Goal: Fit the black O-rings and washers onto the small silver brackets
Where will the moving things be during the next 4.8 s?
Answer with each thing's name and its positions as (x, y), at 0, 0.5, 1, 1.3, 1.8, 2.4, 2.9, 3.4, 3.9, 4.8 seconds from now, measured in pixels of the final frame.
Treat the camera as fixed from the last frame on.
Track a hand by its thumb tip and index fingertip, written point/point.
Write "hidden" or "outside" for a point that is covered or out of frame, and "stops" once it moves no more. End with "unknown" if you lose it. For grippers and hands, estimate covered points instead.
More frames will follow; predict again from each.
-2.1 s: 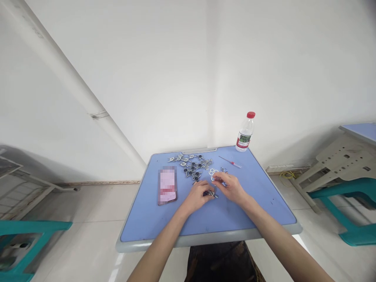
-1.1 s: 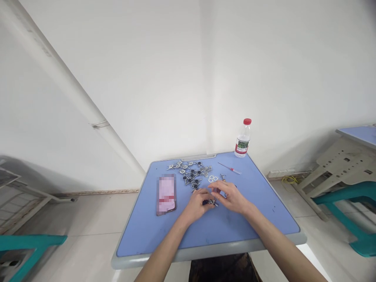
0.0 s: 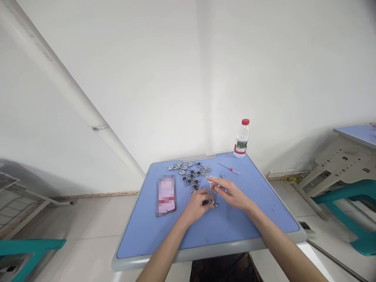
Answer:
small thin screwdriver: (215, 195) (214, 194) (216, 195) (218, 188) hidden hidden hidden hidden hidden hidden
right hand: (215, 188)/(207, 180) (216, 187)/(208, 183) (217, 184)/(212, 180) (219, 185)/(213, 185) (216, 199)/(214, 202) (217, 198)/(215, 201) (217, 198)/(215, 202) (219, 200)/(216, 202) (220, 200)/(219, 207) (220, 179)/(218, 188)

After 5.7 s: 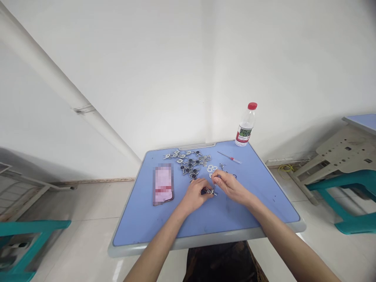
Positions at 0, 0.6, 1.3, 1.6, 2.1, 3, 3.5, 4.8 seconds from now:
right hand: (214, 178)/(215, 184) (215, 180)/(207, 174) (216, 180)/(205, 172) (214, 180)/(208, 174) (214, 179)/(209, 178) (211, 181)/(208, 177) (214, 177)/(209, 176) (214, 179)/(206, 175)

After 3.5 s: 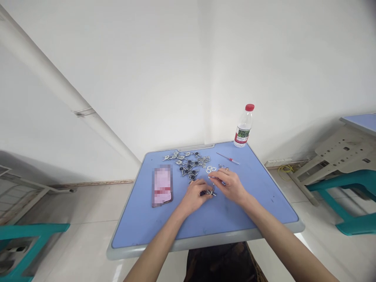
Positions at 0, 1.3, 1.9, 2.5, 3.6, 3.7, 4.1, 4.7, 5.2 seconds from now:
right hand: (213, 178)/(208, 177) (212, 180)/(205, 176) (211, 178)/(207, 173) (213, 176)/(211, 170) (214, 182)/(204, 171) (214, 181)/(204, 171) (210, 181)/(207, 176) (215, 180)/(206, 169) (211, 181)/(209, 174)

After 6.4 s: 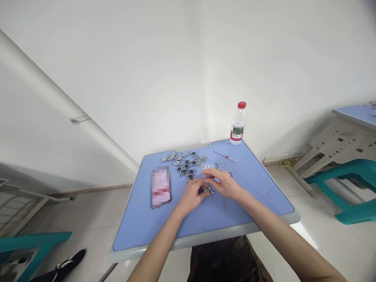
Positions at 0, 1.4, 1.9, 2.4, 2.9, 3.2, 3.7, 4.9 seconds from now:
small thin screwdriver: hidden hidden (211, 184) (212, 184) (213, 182) (214, 174) (210, 177) hidden
right hand: (207, 179)/(201, 174) (206, 179)/(200, 177) (211, 177)/(201, 172) (209, 176)/(206, 172) (215, 170)/(211, 167) (215, 171)/(210, 167) (210, 177)/(207, 178) (205, 186)/(195, 178)

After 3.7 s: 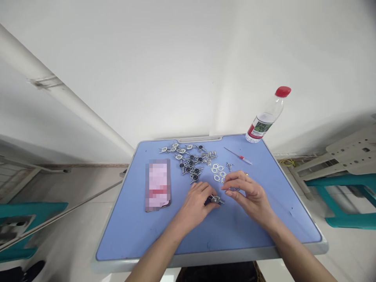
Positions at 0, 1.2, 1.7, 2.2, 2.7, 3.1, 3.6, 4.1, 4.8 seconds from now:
small thin screwdriver: (226, 190) hidden hidden (213, 193) (220, 193) stops
left hand: (220, 204)/(217, 199) (217, 197)/(217, 199) (214, 197)/(215, 201) (215, 200)/(219, 195) stops
right hand: (226, 190)/(221, 191) (218, 201)/(206, 191) (214, 199)/(205, 196) (219, 195)/(206, 184) (228, 189)/(216, 180) (226, 190)/(214, 182) (226, 193)/(213, 181) (226, 191)/(214, 183) (223, 188)/(218, 186)

